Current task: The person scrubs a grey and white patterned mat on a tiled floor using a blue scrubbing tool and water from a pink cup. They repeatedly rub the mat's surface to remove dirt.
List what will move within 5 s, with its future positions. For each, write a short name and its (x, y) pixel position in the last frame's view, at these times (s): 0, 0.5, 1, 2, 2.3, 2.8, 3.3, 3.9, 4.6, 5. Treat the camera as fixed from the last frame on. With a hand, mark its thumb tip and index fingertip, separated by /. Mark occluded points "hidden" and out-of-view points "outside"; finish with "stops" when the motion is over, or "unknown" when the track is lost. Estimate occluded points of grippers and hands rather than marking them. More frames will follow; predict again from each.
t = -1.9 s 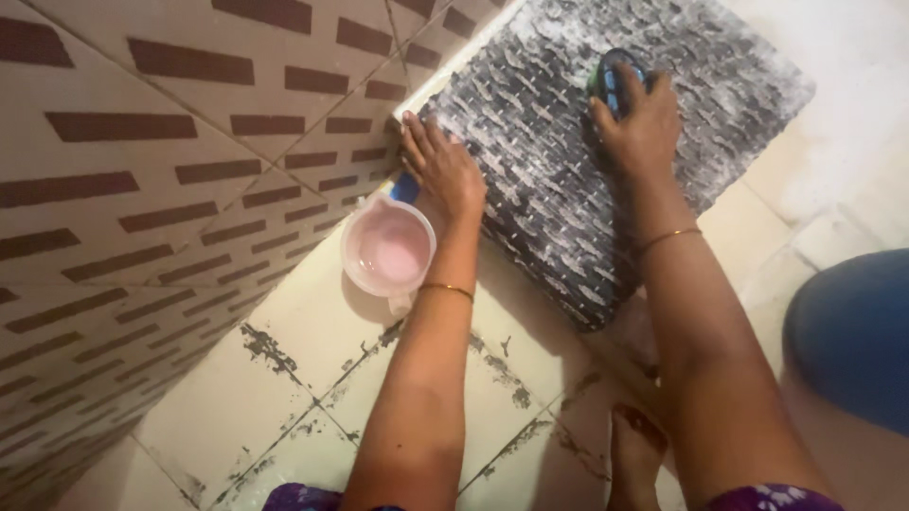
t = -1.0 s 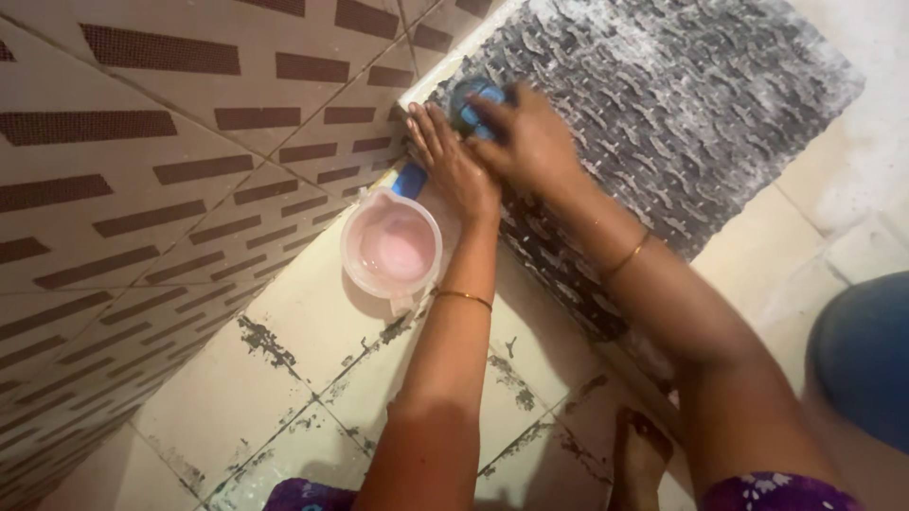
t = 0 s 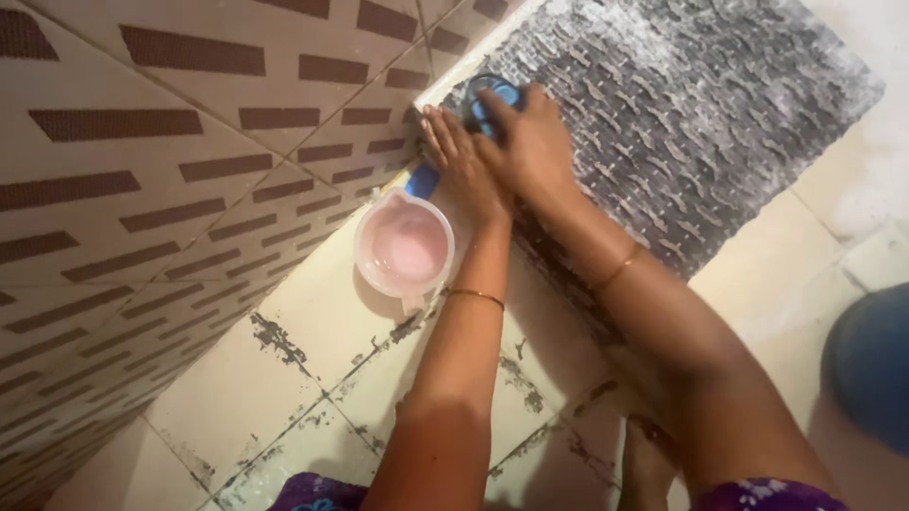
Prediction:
blue scrub brush: (493, 104) (531, 137) (559, 151) (699, 57) (694, 57) (656, 146) (603, 178) (615, 181) (614, 180) (602, 188)
grey and white patterned mat: (659, 142) (659, 142) (659, 142) (624, 124) (632, 123) (644, 124) stops
pink plastic cup: (405, 248) (405, 248) (405, 248) (405, 248) (405, 248) (405, 248) (405, 248) (399, 253) (582, 301) (496, 276)
left hand: (471, 134)/(438, 103) (470, 134)/(440, 105) (472, 133)/(450, 98) (568, 68)/(543, 30) (523, 144)/(497, 108) (526, 150)/(501, 117) (528, 164)/(503, 132) (458, 254)/(419, 225) (614, 218)/(622, 207) (513, 242)/(510, 240)
right hand: (488, 136)/(490, 88) (528, 164)/(543, 118) (549, 177)/(571, 133) (669, 77)/(704, 36) (663, 81)/(703, 31) (634, 159)/(667, 126) (576, 204)/(598, 162) (584, 213)/(608, 166) (577, 212)/(622, 173) (576, 218)/(603, 172)

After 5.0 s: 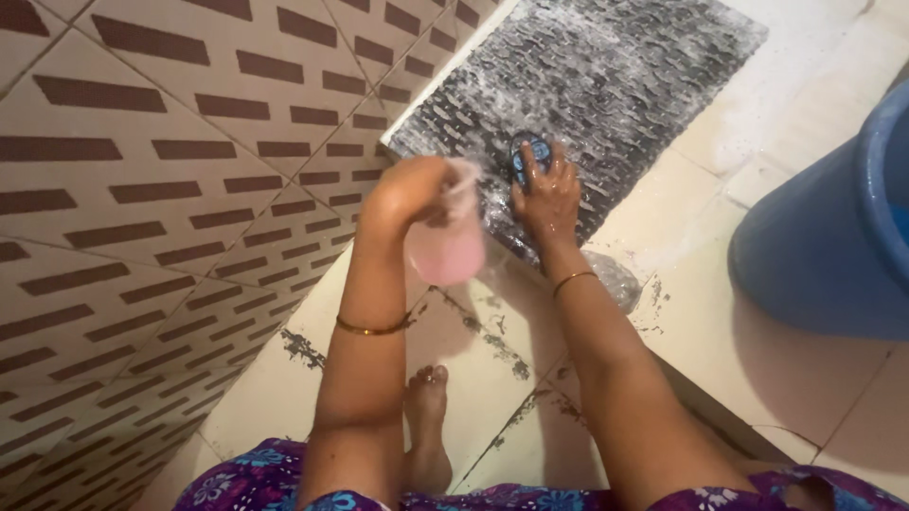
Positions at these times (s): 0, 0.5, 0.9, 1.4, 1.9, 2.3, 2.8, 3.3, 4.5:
blue scrub brush: (530, 158) (530, 156) (528, 157) (530, 155) (530, 157) (536, 174) (540, 190) (547, 175) (468, 127)
pink plastic cup: (445, 230) (390, 239) (398, 238) stops
left hand: (457, 205)/(456, 205) (420, 233)/(409, 225) (478, 204)/(466, 179) (502, 163)/(481, 143) (501, 167)/(476, 142) (497, 160)/(472, 137) (492, 158)/(474, 134) (490, 156)/(473, 133) (447, 165)/(422, 146)
right hand: (516, 186)/(526, 145) (515, 185)/(526, 142) (514, 186)/(524, 143) (514, 181)/(525, 143) (512, 183)/(526, 143) (528, 198)/(530, 159) (533, 216)/(533, 181) (541, 206)/(543, 167) (472, 142)/(475, 110)

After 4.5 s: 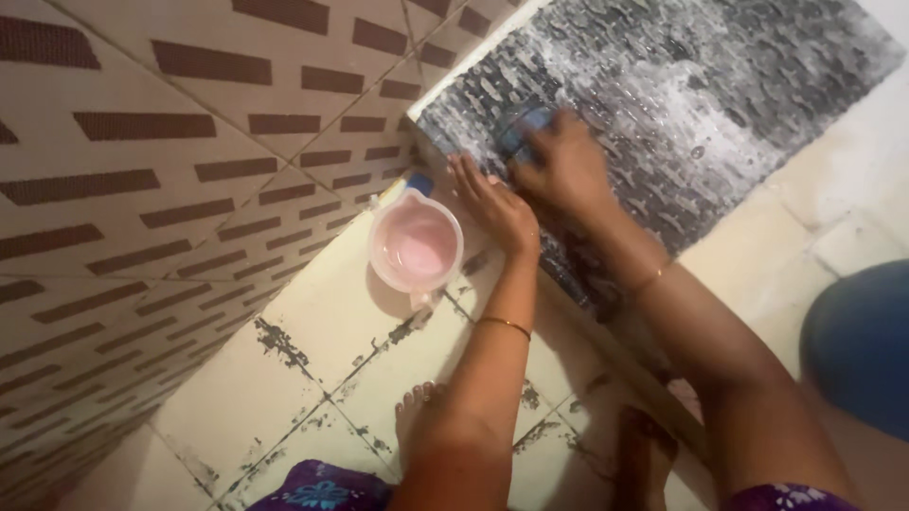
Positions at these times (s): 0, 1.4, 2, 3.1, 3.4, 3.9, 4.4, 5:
blue scrub brush: (525, 133) (514, 95) (667, 71) (623, 151) (699, 145) (676, 120) (637, 76) (480, 82)
right hand: (527, 153)/(538, 113) (514, 128)/(518, 95) (617, 95)/(645, 54) (595, 178)/(620, 139) (670, 161)/(696, 135) (647, 144)/(673, 104) (598, 102)/(621, 62) (475, 109)/(477, 75)

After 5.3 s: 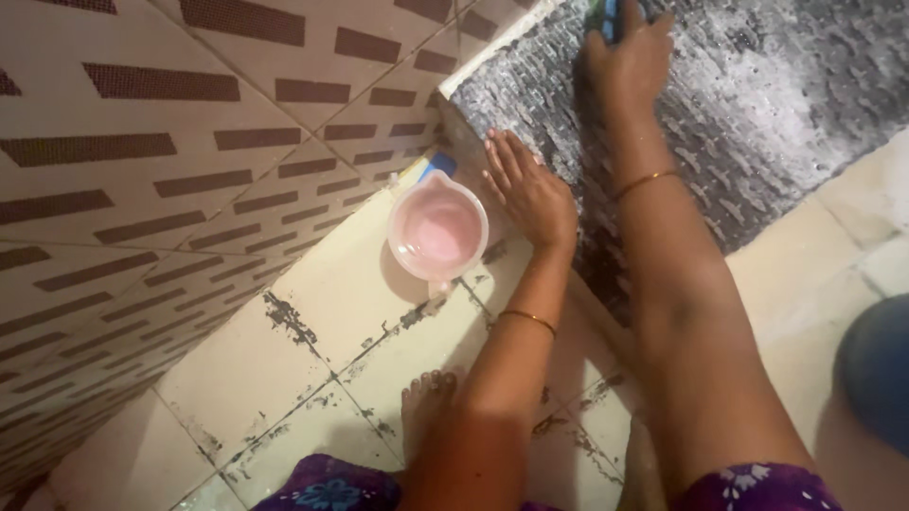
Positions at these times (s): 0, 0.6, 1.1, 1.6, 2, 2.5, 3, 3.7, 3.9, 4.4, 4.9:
blue scrub brush: (614, 17) (590, 103) (607, 145) (664, 155) (637, 203) (774, 154) (783, 178) (635, 163) (802, 94) (740, 53) (656, 29)
grey and white patterned mat: (682, 111) (682, 111) (682, 111) (677, 136) (695, 148) (687, 147) stops
left hand: (536, 162)/(506, 133) (540, 163)/(515, 127) (538, 166)/(512, 130) (582, 184)/(557, 143) (564, 192)/(543, 161) (581, 167)/(540, 131) (574, 166)/(537, 132) (559, 166)/(533, 129) (561, 165)/(526, 132) (552, 173)/(521, 141) (555, 171)/(518, 141)
right hand: (585, 38)/outside (565, 127)/(590, 82) (595, 163)/(620, 117) (635, 177)/(669, 133) (603, 228)/(641, 179) (735, 173)/(779, 137) (740, 186)/(783, 156) (621, 199)/(636, 158) (743, 108)/(776, 72) (706, 69)/(746, 21) (627, 56)/(655, 14)

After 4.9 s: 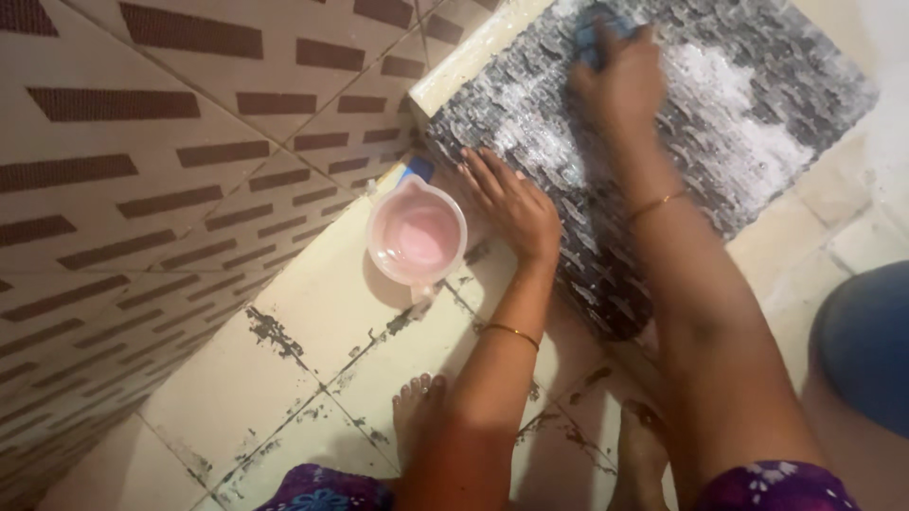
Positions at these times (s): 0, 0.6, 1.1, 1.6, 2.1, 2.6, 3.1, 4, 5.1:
blue scrub brush: (604, 35) (475, 94) (464, 112) (508, 109) (545, 134) (597, 155) (715, 120) (677, 181) (709, 139)
grey and white patterned mat: (648, 142) (648, 142) (648, 142) (648, 142) (648, 142) (648, 142) (634, 153) (633, 172) (638, 168)
left hand: (518, 176)/(481, 149) (517, 172)/(479, 148) (516, 170)/(476, 145) (513, 170)/(479, 144) (512, 171)/(478, 145) (511, 173)/(477, 146) (549, 166)/(536, 133) (563, 176)/(529, 137) (555, 174)/(529, 142)
right hand: (579, 62)/(601, 21) (485, 121)/(482, 72) (478, 135)/(472, 91) (503, 144)/(505, 99) (541, 159)/(551, 115) (583, 190)/(596, 140) (674, 147)/(718, 103) (651, 213)/(679, 169) (685, 164)/(709, 125)

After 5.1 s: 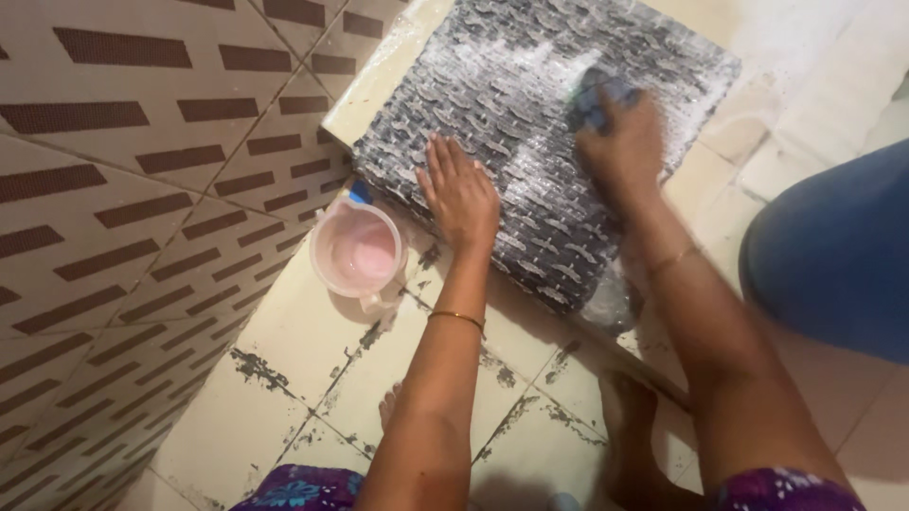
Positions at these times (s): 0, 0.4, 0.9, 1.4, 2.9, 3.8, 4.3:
blue scrub brush: (602, 101) (507, 134) (468, 114) (567, 47) (426, 132) (456, 59) (566, 33)
left hand: (476, 163)/(448, 138) (467, 164)/(435, 138) (468, 159)/(432, 131) (486, 159)/(440, 132) (448, 170)/(399, 141) (441, 164)/(403, 138) (452, 152)/(412, 124)
right hand: (588, 128)/(600, 89) (505, 160)/(510, 122) (474, 150)/(467, 107) (547, 83)/(565, 32) (431, 157)/(427, 117) (449, 86)/(449, 46) (545, 66)/(565, 17)

